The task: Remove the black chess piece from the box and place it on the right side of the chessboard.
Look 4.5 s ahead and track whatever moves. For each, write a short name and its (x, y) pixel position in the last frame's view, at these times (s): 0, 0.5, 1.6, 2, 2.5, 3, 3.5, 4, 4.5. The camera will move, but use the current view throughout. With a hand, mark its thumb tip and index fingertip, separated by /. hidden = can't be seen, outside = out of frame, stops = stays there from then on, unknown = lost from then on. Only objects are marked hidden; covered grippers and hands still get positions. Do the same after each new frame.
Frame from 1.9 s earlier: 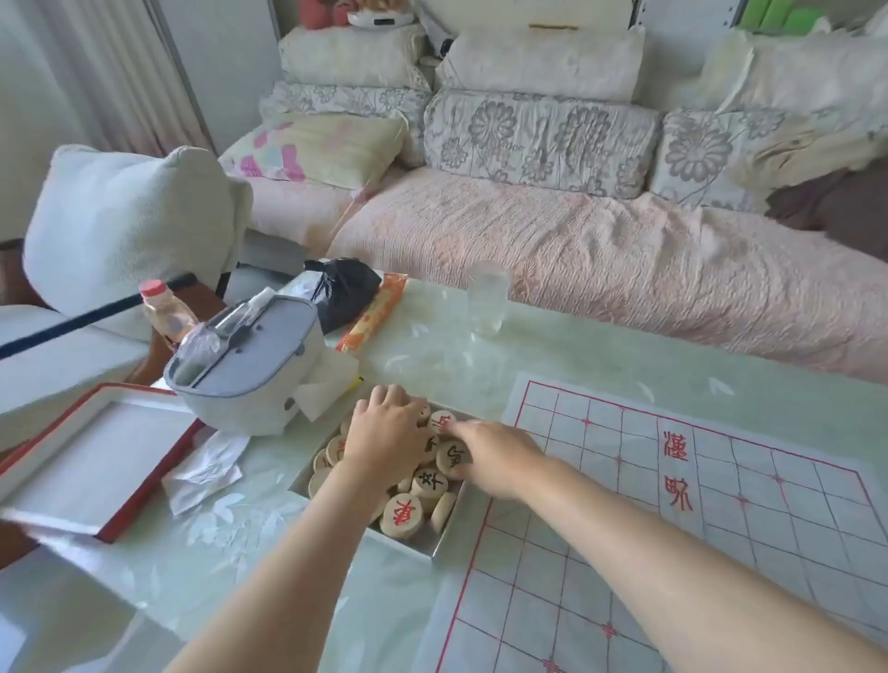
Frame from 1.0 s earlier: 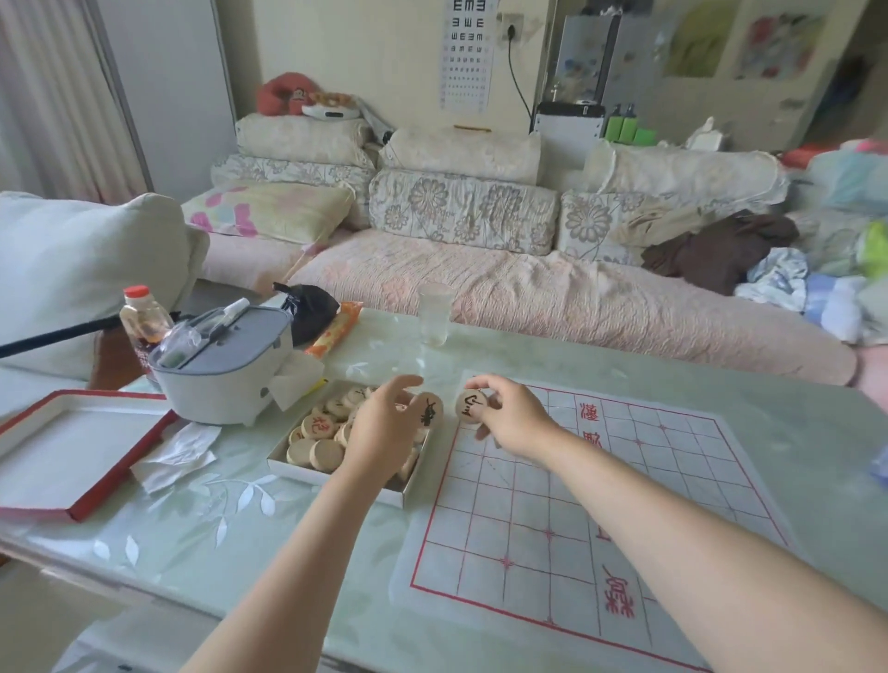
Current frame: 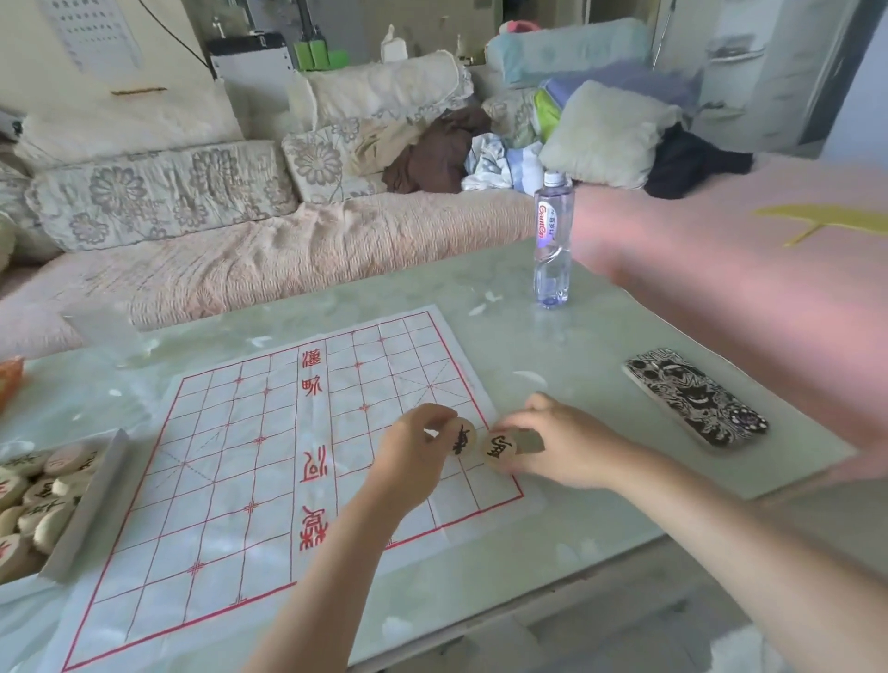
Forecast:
round wooden chess piece, black chariot: (461, 437) (491, 432) (520, 496) (510, 504) hidden hidden hidden hidden hidden
round wooden chess piece, black horse: hidden hidden hidden hidden hidden hidden hidden (39, 482) (57, 440)
left hand: (456, 416)/(461, 418) (477, 424)/(475, 424) (491, 465)/(485, 426) (362, 438)/(363, 410) (46, 488)/(71, 461) outside/(4, 478) outside outside outside
right hand: (497, 467)/(491, 427) (490, 462)/(478, 417) (516, 510)/(505, 464) (390, 453)/(384, 443) (95, 478)/(90, 469) (41, 488)/(46, 478) outside (21, 503)/(22, 474) (34, 461)/(51, 439)

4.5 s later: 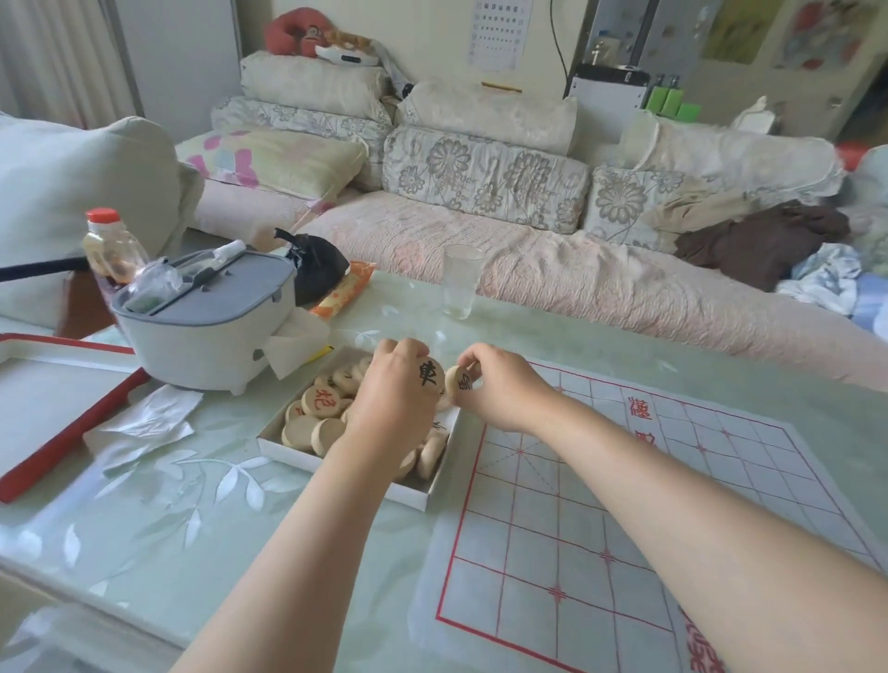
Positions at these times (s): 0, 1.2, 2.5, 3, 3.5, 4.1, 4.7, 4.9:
round wooden chess piece, black chariot: (429, 375) (766, 449) (802, 406) (781, 421) stops
round wooden chess piece, black horse: (463, 375) (825, 445) (799, 449) stops
left hand: (426, 381)/(422, 342) (780, 459)/(765, 432) (775, 409)/(775, 383) (770, 436)/(755, 414) (739, 415)/(726, 395) (452, 395)/(459, 382) (365, 420)/(390, 380) (366, 420)/(374, 390)
right hand: (449, 385)/(458, 370) (815, 450)/(822, 429) (793, 411)/(798, 392) (790, 417)/(785, 400) (769, 394)/(750, 382) (498, 397)/(483, 389) (427, 423)/(414, 411) (417, 413)/(420, 402)

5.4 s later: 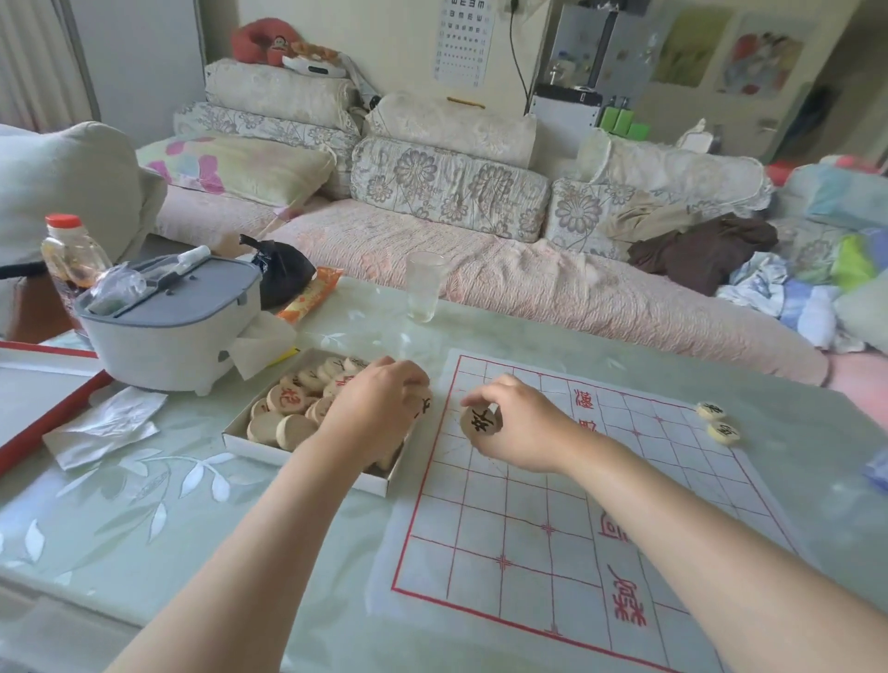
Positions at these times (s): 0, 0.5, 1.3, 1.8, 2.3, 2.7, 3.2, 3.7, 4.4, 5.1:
round wooden chess piece, black soldier: (480, 422) (695, 527) (743, 611) (736, 611) (701, 558) (698, 563) (714, 574) hidden hidden hidden
round wooden chess piece, black cannon: (420, 404) (599, 477) (711, 506) (753, 503) (730, 556) (757, 615) (757, 632) stops
left hand: (414, 387)/(425, 376) (607, 466)/(616, 461) (721, 503)/(693, 494) (745, 595)/(732, 546) (720, 582)/(706, 536) (731, 592)/(708, 539) (652, 530)/(646, 486) (401, 433)/(414, 424) (341, 420)/(355, 398) (338, 410)/(333, 381)
right hand: (465, 422)/(458, 401) (675, 534)/(659, 501) (712, 536)/(706, 493) (755, 512)/(754, 484) (741, 567)/(724, 534) (785, 645)/(756, 593) (727, 570)/(708, 539) (461, 442)/(443, 428) (393, 436)/(376, 431) (397, 390)/(405, 359)

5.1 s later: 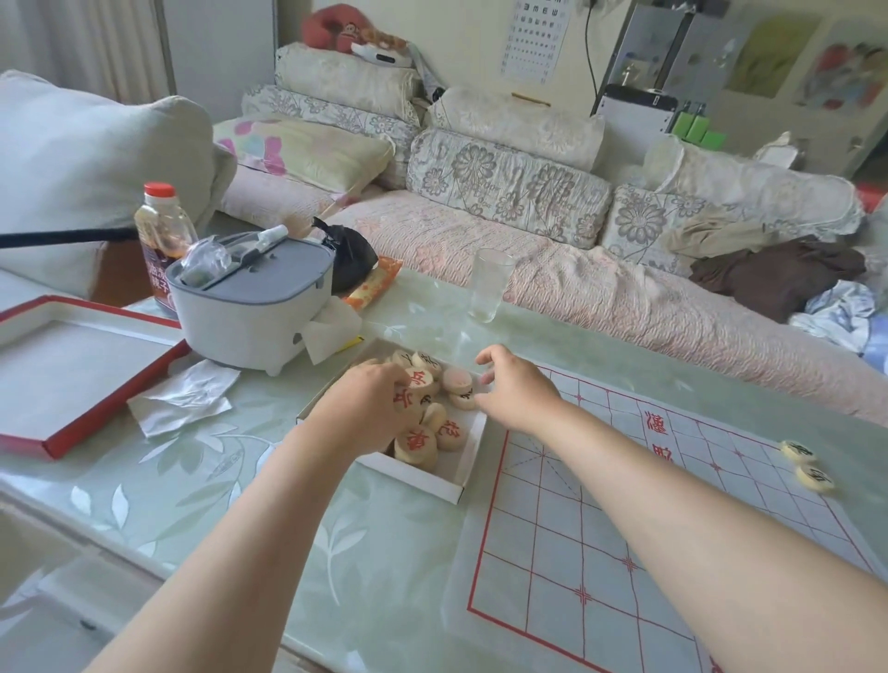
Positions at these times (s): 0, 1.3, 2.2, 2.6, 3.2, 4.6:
round wooden chess piece, red soldier: (402, 398) (535, 436) (659, 485) (661, 474) (641, 437) hidden
round wooden chess piece, black cannon: (466, 397) (615, 436) (771, 457) (748, 456) stops
left hand: (415, 409)/(409, 377) (557, 458)/(557, 416) (685, 510)/(687, 468) (690, 499)/(681, 450) (674, 469)/(670, 420) (501, 399)/(502, 381)
right hand: (471, 393)/(479, 361) (604, 453)/(606, 418) (767, 455)/(776, 452) (750, 454)/(747, 454) (660, 438)/(660, 424) (534, 405)/(520, 401)

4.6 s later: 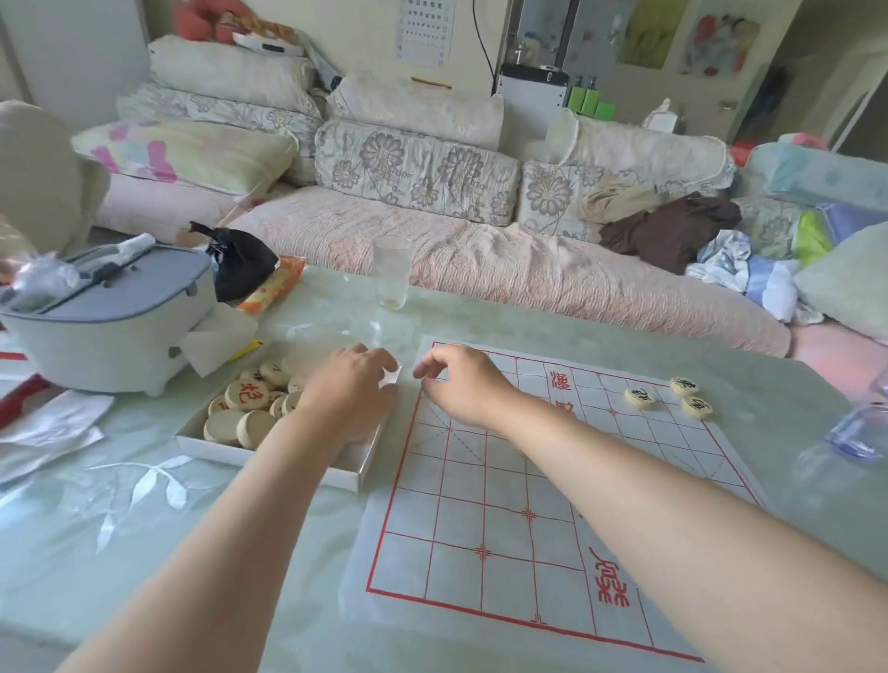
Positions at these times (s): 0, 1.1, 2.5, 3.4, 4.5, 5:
round wooden chess piece, red soldier: (368, 397) (368, 397) (520, 391) stops
round wooden chess piece, red soldier: hidden (301, 368) (474, 397) (501, 357) (518, 358) (518, 358)
left hand: (394, 380)/(396, 362) (313, 372)/(301, 344) (481, 408)/(479, 375) (462, 389)/(454, 356) (332, 368)/(352, 354) (295, 390)/(316, 374)
right hand: (429, 381)/(416, 379) (340, 364)/(329, 352) (512, 389)/(522, 387) (493, 362)/(501, 354) (405, 349)/(397, 345) (321, 380)/(329, 369)

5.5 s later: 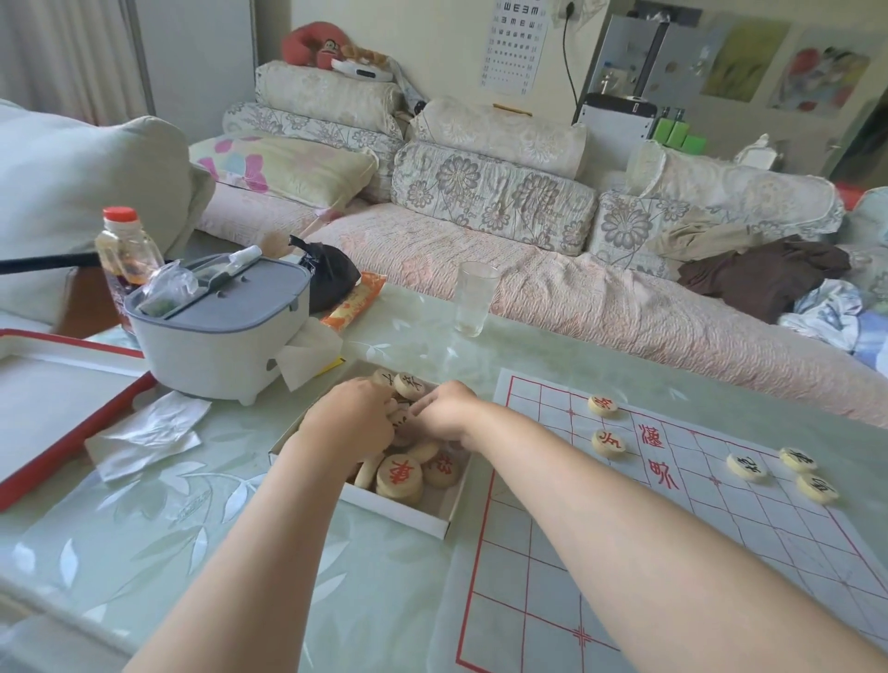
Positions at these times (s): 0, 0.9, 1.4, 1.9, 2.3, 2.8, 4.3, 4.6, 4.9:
round wooden chess piece, black soldier: hidden (371, 393) (408, 386) (612, 467) (736, 535) (736, 542) (777, 554) (771, 550) (769, 547)
round wooden chess piece, black elephant: hidden hidden (446, 378) (675, 468) (838, 566) (782, 556) outside (857, 521) (862, 523)
left hand: (378, 413)/(386, 410) (390, 411)/(378, 372) (412, 401)/(408, 365) (631, 497)/(617, 444) (746, 556)/(735, 528) (745, 571)/(738, 516) (785, 551)/(778, 533) (776, 547)/(769, 526) (781, 548)/(773, 502)
right hand: (393, 423)/(409, 413) (404, 398)/(417, 360) (418, 389)/(438, 368) (661, 485)/(655, 446) (815, 573)/(835, 563) (773, 557)/(786, 552) outside (851, 519)/(856, 513) (870, 514)/(854, 501)

